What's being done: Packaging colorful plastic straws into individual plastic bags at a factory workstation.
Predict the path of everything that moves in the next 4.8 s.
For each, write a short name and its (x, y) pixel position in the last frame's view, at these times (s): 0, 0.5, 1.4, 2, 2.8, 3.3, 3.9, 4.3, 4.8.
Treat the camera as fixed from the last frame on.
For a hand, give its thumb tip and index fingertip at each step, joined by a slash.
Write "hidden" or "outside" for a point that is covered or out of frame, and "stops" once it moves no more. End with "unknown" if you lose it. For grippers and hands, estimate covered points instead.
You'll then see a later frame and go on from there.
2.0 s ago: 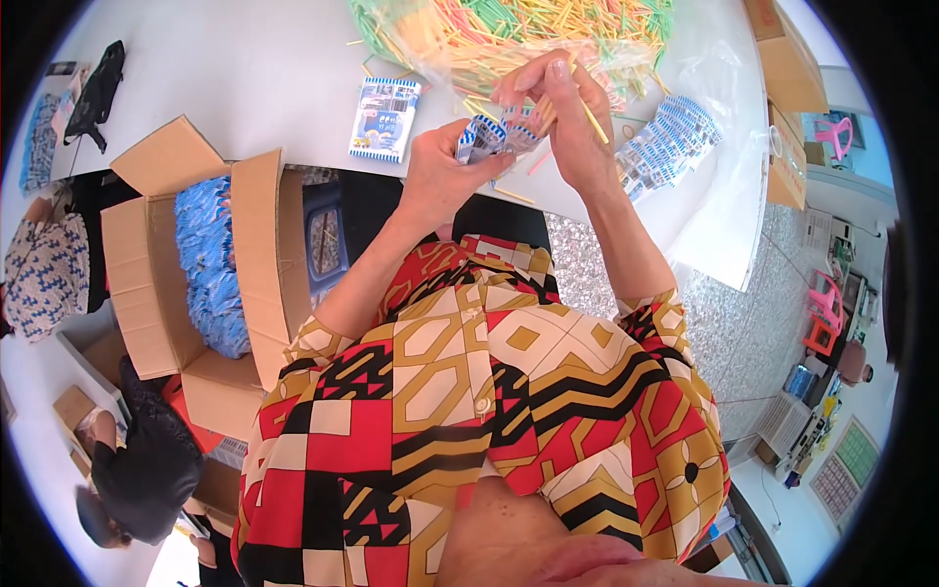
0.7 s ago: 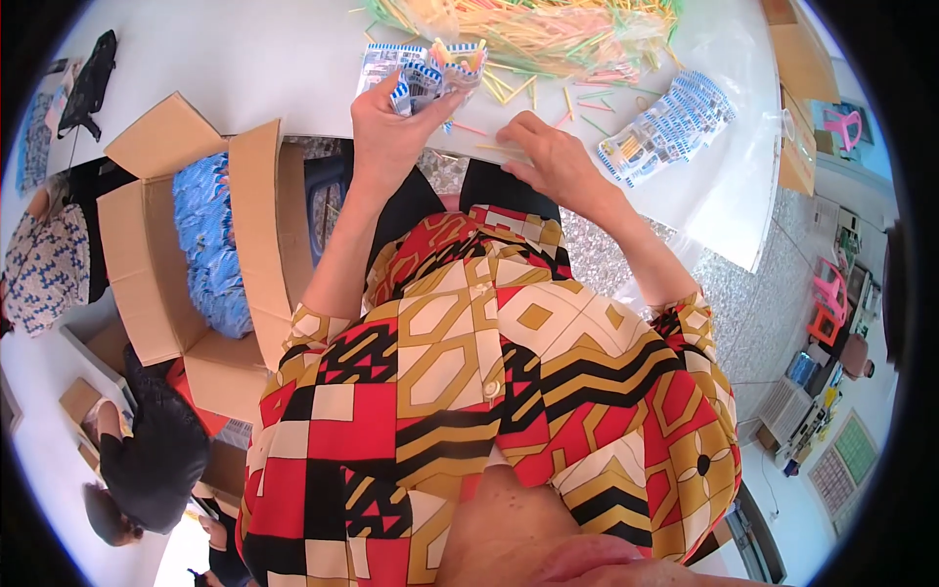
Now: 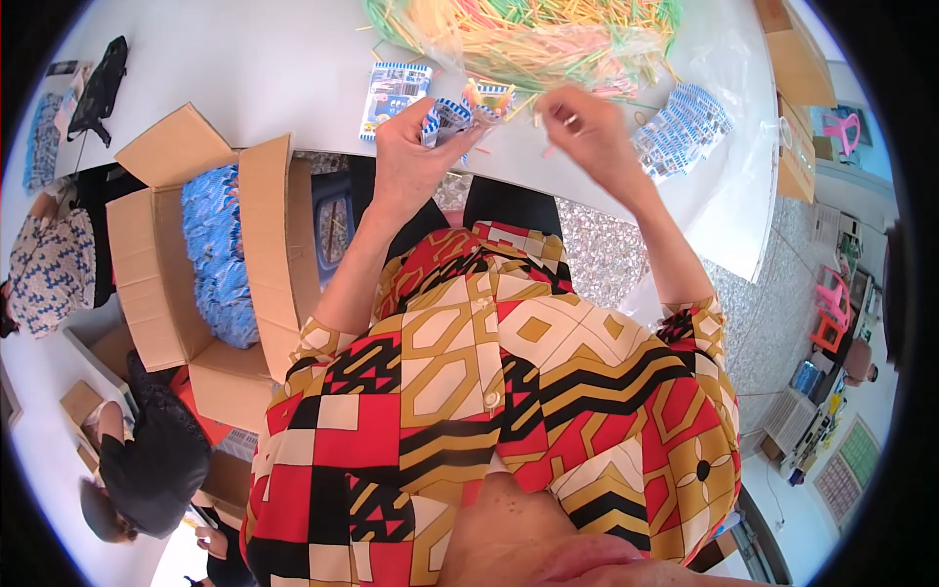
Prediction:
bunch of empty blue-and-white bags: (443, 122) (467, 128) (456, 122) (507, 128) (524, 144) (506, 136) (502, 144) (503, 146) (490, 134)
blue-and-white plastic bag: (490, 104) (515, 116) (541, 119) (633, 154) (642, 169) stops
bunch of orange straws: (490, 97) (515, 113) (534, 133) (622, 158) hidden hidden hidden hidden hidden
single yellow straw: (522, 107) (565, 88) hidden hidden hidden hidden hidden hidden hidden
left hand: (479, 131)/(463, 123) (497, 140)/(466, 144) (501, 144)/(492, 134) (527, 124)/(528, 117) (545, 152)/(539, 141) (529, 152)/(522, 141) (541, 170)/(535, 161) (542, 168)/(534, 164) (526, 148)/(523, 147)
right hand: (549, 124)/(542, 113) (551, 106)/(543, 91) (572, 116)/(561, 98) (643, 150)/(643, 142) (550, 134)/(552, 128) (565, 134)/(574, 103) (553, 141)/(555, 131) (558, 137)/(556, 126) (568, 156)/(571, 121)

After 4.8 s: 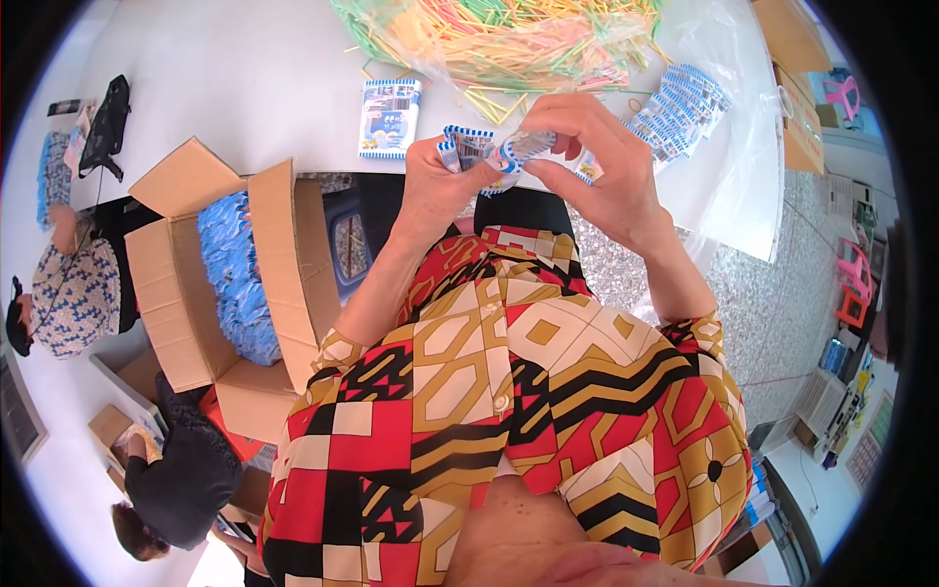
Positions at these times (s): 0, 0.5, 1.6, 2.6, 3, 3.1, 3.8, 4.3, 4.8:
bunch of empty blue-and-white bags: (464, 148) (480, 152) (426, 148) (432, 156) (444, 153) (448, 154) (458, 142) (465, 146) (471, 144)
blue-and-white plastic bag: (516, 153) (529, 151) (467, 124) (476, 136) (487, 136) (492, 139) (506, 129) (509, 141) (505, 139)
bunch of green straws: hidden hidden hidden outside outside outside (588, 99) (558, 102) (529, 119)
left hand: (500, 158)/(498, 157) (516, 164)/(511, 163) (470, 158)/(455, 126) (473, 162)/(471, 155) (487, 171)/(475, 139) (492, 171)/(478, 135) (497, 154)/(495, 134) (501, 160)/(497, 150) (506, 159)/(502, 146)
right hand: (538, 162)/(531, 128) (548, 168)/(546, 146) outside outside outside outside (572, 111)/(568, 101) (547, 120)/(539, 109) (533, 131)/(517, 109)

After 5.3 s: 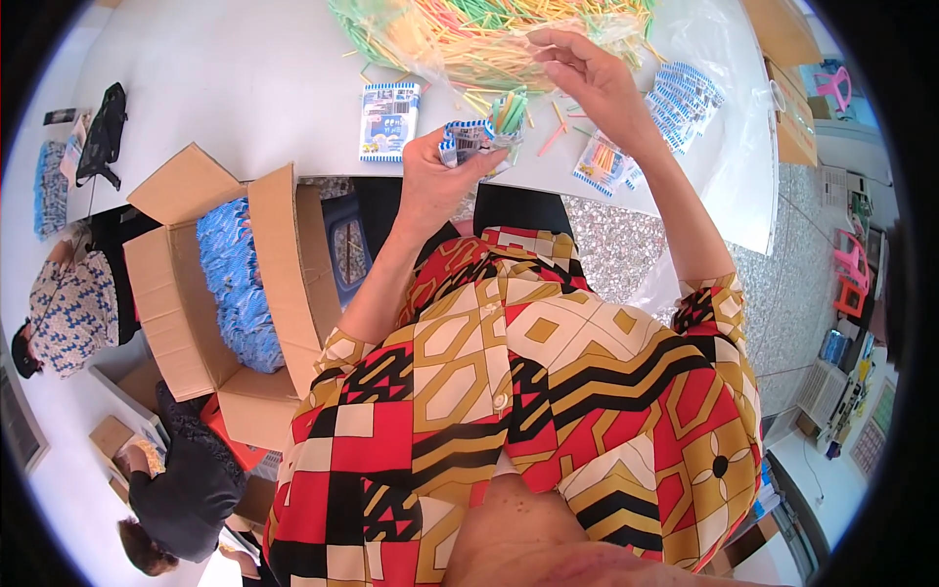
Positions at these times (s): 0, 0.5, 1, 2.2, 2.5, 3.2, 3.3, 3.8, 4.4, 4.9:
bunch of empty blue-and-white bags: (461, 142) (444, 151) (352, 306) (563, 122) (578, 111) (431, 113) (389, 126) (312, 180) (377, 174) (387, 163)
blue-and-white plastic bag: (503, 141) (518, 127) (631, 150) (576, 126) (581, 123) (584, 102) (579, 97) (606, 117) stops
bunch of green straws: (509, 113) (521, 150) (619, 163) (572, 137) (581, 121) (579, 100) (574, 100) (605, 119) stops
left hand: (496, 156)/(492, 144) (489, 166)/(488, 159) (391, 341)/(405, 342) (582, 142)/(563, 121) (588, 133)/(576, 107) (439, 72)/(448, 74) (388, 91)/(401, 90) (314, 165)/(323, 160) (396, 172)/(400, 168) (405, 167)/(409, 158)
right hand: (548, 68)/(529, 49) (561, 124)/(545, 108) (650, 245)/(640, 211) (617, 120)/(620, 112) (609, 127)/(617, 116) (591, 102)/(609, 86) (569, 104)/(584, 87) (429, 196)/(417, 188) (400, 164)/(391, 148) (423, 140)/(423, 129)

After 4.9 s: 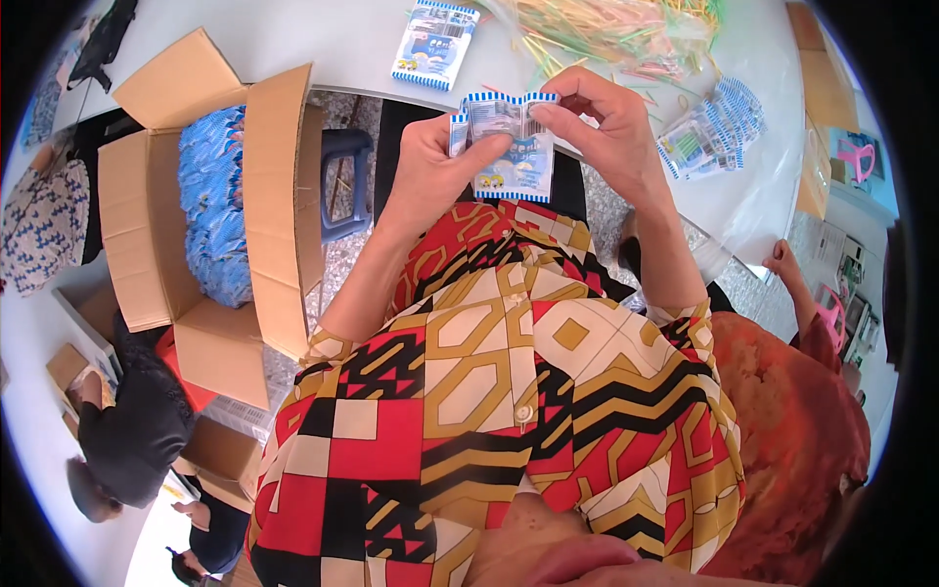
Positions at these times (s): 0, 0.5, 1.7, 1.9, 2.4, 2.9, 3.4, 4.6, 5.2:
bunch of empty blue-and-white bags: (481, 129) (497, 153) (448, 66) (393, 54) (445, 103) (508, 83) (521, 38) outside outside
blue-and-white plastic bag: (518, 151) (544, 170) (482, 97) (438, 81) (486, 141) (560, 139) (580, 98) (575, 0) (573, 2)
left hand: (505, 143)/(509, 132) (536, 169)/(534, 157) (485, 88)/(471, 78) (424, 61)/(403, 40) (497, 110)/(479, 85) (545, 110)/(529, 83) (558, 60)/(536, 31) outside outside
right hand: (540, 118)/(542, 105) (547, 153)/(546, 145) (572, 147)/(569, 138) (520, 175)/(513, 169) (493, 203)/(489, 195) (645, 120)/(631, 102) (761, 2)/(758, 1) outside outside

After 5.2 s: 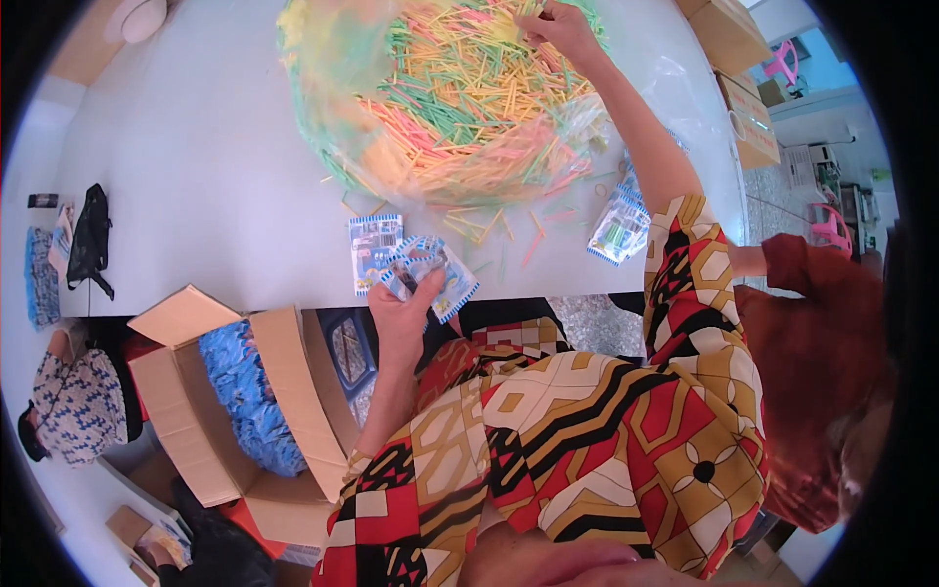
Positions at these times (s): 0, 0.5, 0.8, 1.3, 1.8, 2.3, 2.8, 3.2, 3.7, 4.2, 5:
bunch of empty blue-and-white bags: (411, 267) (374, 263) (369, 267) (371, 267) (379, 270) (392, 273) (380, 253) stops
blue-and-white plastic bag: (449, 285) (404, 262) (398, 266) (396, 265) (399, 255) (407, 257) (400, 243) (407, 244) (401, 260) (402, 263) (399, 253)
bunch of yellow and green straws: (530, 25) (436, 125) (380, 217) (386, 211) (380, 223) (387, 221) (390, 226) (395, 202) (404, 216) (409, 236) (383, 228)
left hand: (435, 271)/(423, 254) (396, 268)/(389, 253) (397, 269)/(391, 258) (397, 267)/(388, 266) (401, 265)/(387, 265) (404, 265)/(392, 261) (402, 251)/(391, 248) stops
right hand: (522, 22)/(529, 29) (426, 119)/(435, 124) (379, 232)/(369, 222) (383, 225)/(378, 217) (382, 235)/(382, 228) (382, 231)/(396, 226) (390, 214)/(400, 212) (386, 202)/(386, 197) (402, 221)/(393, 210) (407, 241)/(400, 235) (387, 230)/(379, 224)

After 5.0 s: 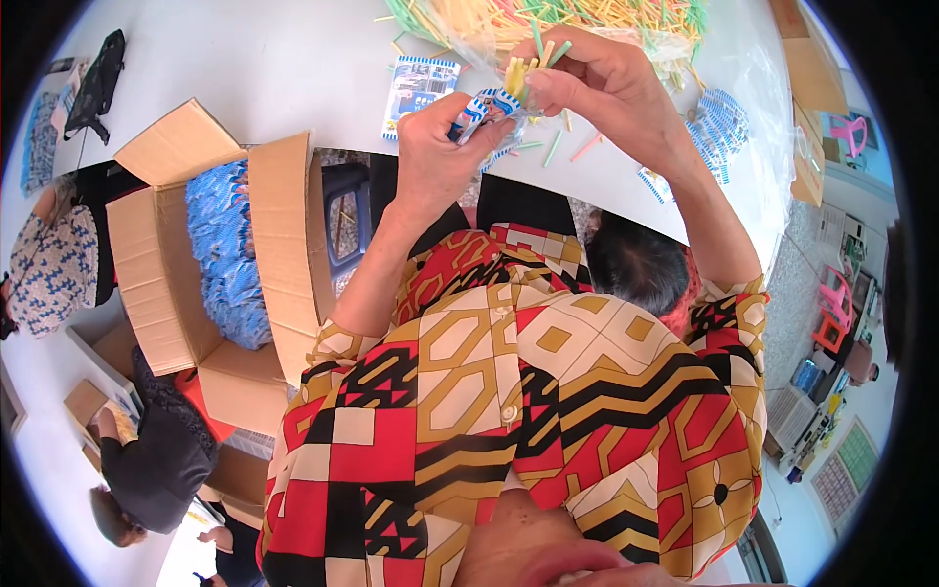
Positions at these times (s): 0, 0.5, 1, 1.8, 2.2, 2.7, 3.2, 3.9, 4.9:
bunch of empty blue-and-white bags: (469, 117) (455, 92) (449, 80) (445, 77) (460, 81) (460, 85) (448, 83) (446, 73) (490, 122)
blue-and-white plastic bag: (503, 120) (497, 105) (490, 88) (499, 87) (510, 86) (512, 90) (508, 82) (568, 82) (647, 169)
bunch of yellow and green straws: (521, 73) (501, 50) (489, 36) (494, 28) (516, 35) (515, 39) (515, 30) (562, 93) (646, 172)
left hand: (502, 127)/(491, 117) (493, 102)/(486, 91) (487, 86)/(481, 76) (489, 80)/(491, 70) (501, 87)/(500, 76) (500, 89)/(501, 78) (489, 83)/(490, 72) (482, 68)/(486, 68) (500, 112)/(508, 115)
right hand: (533, 78)/(512, 66) (535, 23)/(506, 21) (525, 9)/outside (554, 64)/(540, 27) (556, 30)/(539, 12) (571, 29)/(565, 11) (544, 55)/(533, 38) (604, 77)/(594, 67) (678, 145)/(684, 125)

